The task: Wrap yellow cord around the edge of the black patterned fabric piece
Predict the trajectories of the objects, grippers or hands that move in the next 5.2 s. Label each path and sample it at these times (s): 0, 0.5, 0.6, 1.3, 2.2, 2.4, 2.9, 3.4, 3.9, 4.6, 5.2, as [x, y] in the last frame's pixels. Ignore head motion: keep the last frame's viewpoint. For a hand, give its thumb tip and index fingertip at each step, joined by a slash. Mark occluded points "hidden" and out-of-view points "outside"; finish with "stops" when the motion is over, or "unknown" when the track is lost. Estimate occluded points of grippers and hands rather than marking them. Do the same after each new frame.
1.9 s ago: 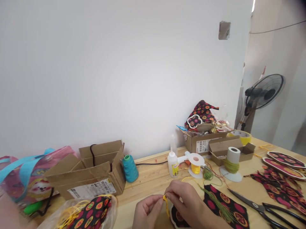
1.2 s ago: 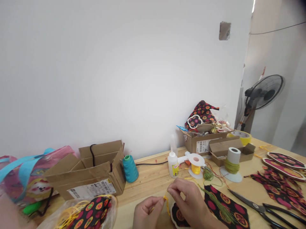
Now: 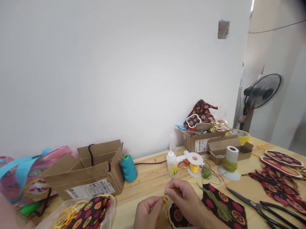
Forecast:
left hand: [168, 197]/[172, 199] [164, 197]/[166, 194] [164, 197]/[166, 193] [168, 200]/[168, 194] [166, 199]/[166, 192] [166, 200]/[165, 195] [166, 200]/[164, 200] [165, 198]/[163, 199] [163, 196]/[163, 196] [165, 196]/[166, 197] [162, 196]/[161, 195]
right hand: [167, 188]/[168, 196] [167, 186]/[169, 193] [166, 189]/[167, 194] [168, 191]/[166, 198] [168, 189]/[167, 197] [167, 189]/[166, 198] [168, 191]/[166, 199] [168, 187]/[169, 195] [166, 195]/[158, 192] [167, 198]/[164, 196] [164, 200]/[162, 200]

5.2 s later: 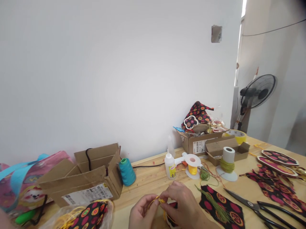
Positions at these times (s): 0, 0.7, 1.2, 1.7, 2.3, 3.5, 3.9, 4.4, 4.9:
left hand: [160, 200]/[159, 199] [158, 199]/[155, 193] [162, 201]/[159, 193] [158, 199]/[155, 193] [162, 202]/[161, 197] [164, 203]/[165, 202] [163, 201]/[165, 201] [164, 200]/[166, 205] [164, 202]/[163, 199]
right hand: [162, 204]/[160, 203] [162, 205]/[159, 205] [164, 204]/[167, 208] [188, 169]/[193, 184] [162, 198]/[161, 205] [164, 199]/[161, 207] [164, 194]/[162, 203] [164, 197]/[164, 209] [165, 192]/[166, 204]

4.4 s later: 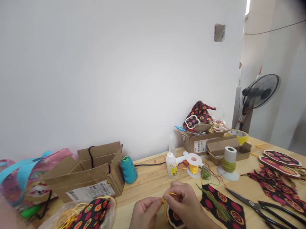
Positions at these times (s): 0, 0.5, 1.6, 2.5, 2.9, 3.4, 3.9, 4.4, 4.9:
left hand: [165, 198]/[168, 202] [165, 200]/[164, 196] [164, 199]/[167, 205] [162, 198]/[160, 203] [163, 198]/[162, 203] [163, 198]/[164, 202] [165, 200]/[165, 200] [167, 204]/[167, 204] [167, 204]/[168, 204]
right hand: [166, 195]/[166, 206] [166, 189]/[167, 201] [166, 190]/[166, 200] [173, 195]/[160, 189] [163, 208]/[157, 191] [166, 200]/[160, 196] [168, 192]/[165, 196] [168, 191]/[165, 196] [168, 189]/[166, 194]

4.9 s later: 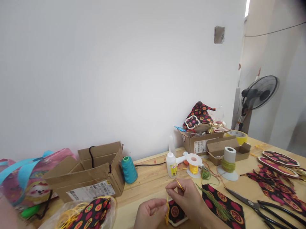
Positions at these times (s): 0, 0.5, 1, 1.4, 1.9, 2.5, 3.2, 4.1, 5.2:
yellow cord: [167, 204] [167, 204] [168, 203] [161, 199] [158, 197] [162, 200] [165, 201] [164, 201] [161, 199]
left hand: [168, 204]/[168, 204] [166, 202]/[168, 204] [169, 202]/[172, 202] [162, 197]/[162, 197] [158, 195]/[160, 198] [164, 199]/[166, 196] [165, 201]/[170, 204] [164, 198]/[168, 198] [164, 200]/[162, 200]
right hand: [169, 189]/[166, 194] [168, 188]/[165, 192] [170, 189]/[167, 192] [172, 176]/[166, 187] [173, 187]/[159, 195] [164, 207]/[157, 195] [167, 205]/[170, 212] [167, 201]/[168, 205] [164, 199]/[162, 207]

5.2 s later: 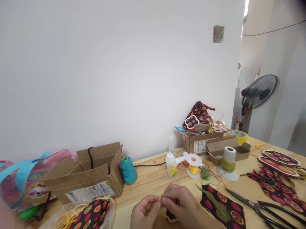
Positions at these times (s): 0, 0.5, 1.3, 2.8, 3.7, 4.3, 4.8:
yellow cord: [161, 200] [161, 202] [163, 205] [162, 200] [166, 203] [171, 199] [165, 203]
left hand: [164, 201]/[162, 201] [165, 203]/[162, 204] [160, 198]/[157, 201] [163, 202]/[162, 201] [167, 205]/[167, 205] [165, 203]/[167, 204] [165, 202]/[167, 202]
right hand: [164, 200]/[161, 209] [165, 205]/[161, 208] [183, 179]/[184, 188] [172, 177]/[170, 182] [173, 175]/[174, 181] [164, 201]/[162, 195] [167, 199]/[164, 204]

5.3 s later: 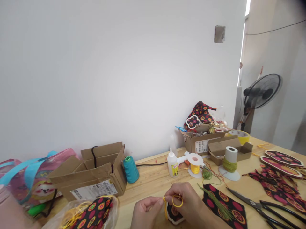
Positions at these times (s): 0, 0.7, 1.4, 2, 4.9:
right hand: [168, 196]/[166, 203] [169, 192]/[166, 197] [168, 192]/[166, 197] [168, 192]/[165, 200] [168, 189]/[166, 197]

